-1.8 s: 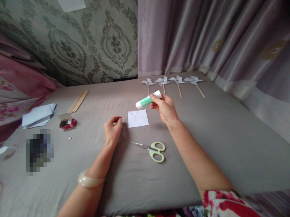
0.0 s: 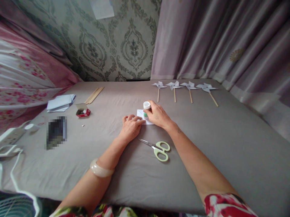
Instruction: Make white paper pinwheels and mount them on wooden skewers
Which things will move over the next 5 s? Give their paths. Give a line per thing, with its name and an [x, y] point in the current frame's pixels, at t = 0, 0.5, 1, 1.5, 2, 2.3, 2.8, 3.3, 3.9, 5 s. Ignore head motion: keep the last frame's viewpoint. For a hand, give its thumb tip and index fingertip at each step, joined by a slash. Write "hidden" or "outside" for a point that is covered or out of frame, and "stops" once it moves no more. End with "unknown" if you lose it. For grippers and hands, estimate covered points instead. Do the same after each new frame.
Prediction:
green and white glue stick: [146, 111] [142, 110] [145, 111] [147, 106] [141, 102] [133, 109] [105, 104] [98, 106] [91, 107] [93, 107]
left hand: [142, 124]/[146, 122] [140, 125]/[147, 123] [141, 125]/[148, 123] [141, 124]/[147, 124] [136, 112]/[133, 106] [136, 113]/[134, 109] [114, 107]/[111, 105] unknown
right hand: [145, 111]/[145, 105] [143, 112]/[140, 107] [145, 112]/[144, 106] [146, 107]/[148, 101] [147, 101]/[148, 102] [141, 110]/[136, 116] [143, 119]/[144, 122] [157, 119]/[151, 118] [156, 119]/[153, 119] [152, 124]/[152, 119]

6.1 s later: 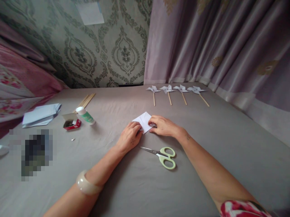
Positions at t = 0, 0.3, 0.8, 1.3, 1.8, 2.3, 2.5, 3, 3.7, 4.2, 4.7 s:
right hand: [150, 130]/[148, 126] [149, 128]/[148, 128] [150, 128]/[148, 130] stops

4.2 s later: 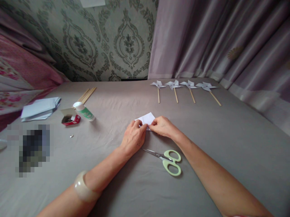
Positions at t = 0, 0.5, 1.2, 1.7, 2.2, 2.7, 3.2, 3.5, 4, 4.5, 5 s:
left hand: [145, 129]/[147, 129] [144, 129]/[147, 128] [148, 127]/[148, 125] [146, 124]/[146, 124] [143, 123]/[143, 125] [156, 137]/[149, 141] [153, 137]/[145, 143] [140, 123]/[138, 125] [139, 127]/[139, 122] [138, 126]/[140, 125] [138, 127]/[141, 126]
right hand: [150, 127]/[152, 130] [150, 127]/[152, 131] [156, 121]/[159, 124] [157, 119]/[160, 123] [157, 119]/[159, 122] [148, 116]/[143, 111] [158, 120]/[155, 120] [155, 129]/[154, 126] [146, 135]/[146, 131] [149, 132]/[148, 130] [148, 132]/[148, 132]

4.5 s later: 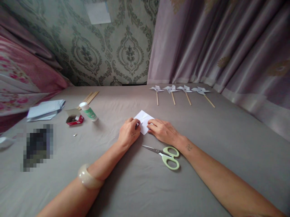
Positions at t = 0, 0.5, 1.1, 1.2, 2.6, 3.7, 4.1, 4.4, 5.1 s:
left hand: [138, 126]/[140, 125] [138, 126]/[141, 125] [140, 130]/[143, 128] [140, 129]/[144, 128] [142, 127]/[142, 128] [148, 131]/[148, 132] stops
right hand: [149, 131]/[148, 129] [148, 130]/[148, 131] [151, 133]/[150, 135] [151, 132]/[151, 134] [151, 127]/[152, 130] [152, 128]/[152, 130] [151, 128]/[151, 130] [153, 129]/[148, 128] [152, 130]/[146, 129]

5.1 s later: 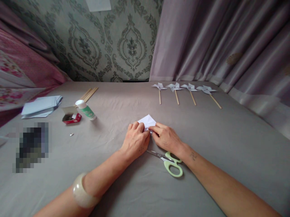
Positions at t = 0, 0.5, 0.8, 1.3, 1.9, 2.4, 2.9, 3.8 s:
white paper square: [147, 122] [147, 123] [147, 122] [148, 125] [149, 126] [151, 128] [149, 126] [147, 126]
left hand: [150, 134]/[148, 135] [150, 135]/[147, 137] [150, 134]/[148, 137] [144, 127]/[144, 129] [143, 128]/[141, 127] [140, 131]/[142, 127] [136, 124]/[139, 123] [135, 120]/[138, 119]
right hand: [153, 132]/[147, 130] [153, 132]/[148, 131] [153, 132]/[148, 131] [155, 132]/[148, 129] [163, 123]/[158, 121] [164, 123]/[160, 119] [162, 129]/[154, 124] [154, 134]/[150, 135]

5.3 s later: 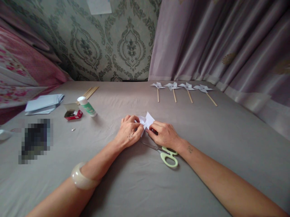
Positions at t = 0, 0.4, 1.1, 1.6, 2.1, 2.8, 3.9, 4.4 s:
left hand: [142, 126]/[144, 131] [143, 130]/[144, 131] [143, 128]/[143, 130] [144, 128]/[145, 129] [144, 129]/[146, 130] [145, 129]/[145, 132] [147, 130]/[146, 133] [148, 130]/[145, 134]
right hand: [148, 131]/[150, 132] [149, 127]/[149, 130] [148, 127]/[150, 129] [148, 127]/[149, 129] [148, 127]/[149, 129] [148, 127]/[149, 129] [151, 128]/[145, 126] [151, 129]/[145, 127]

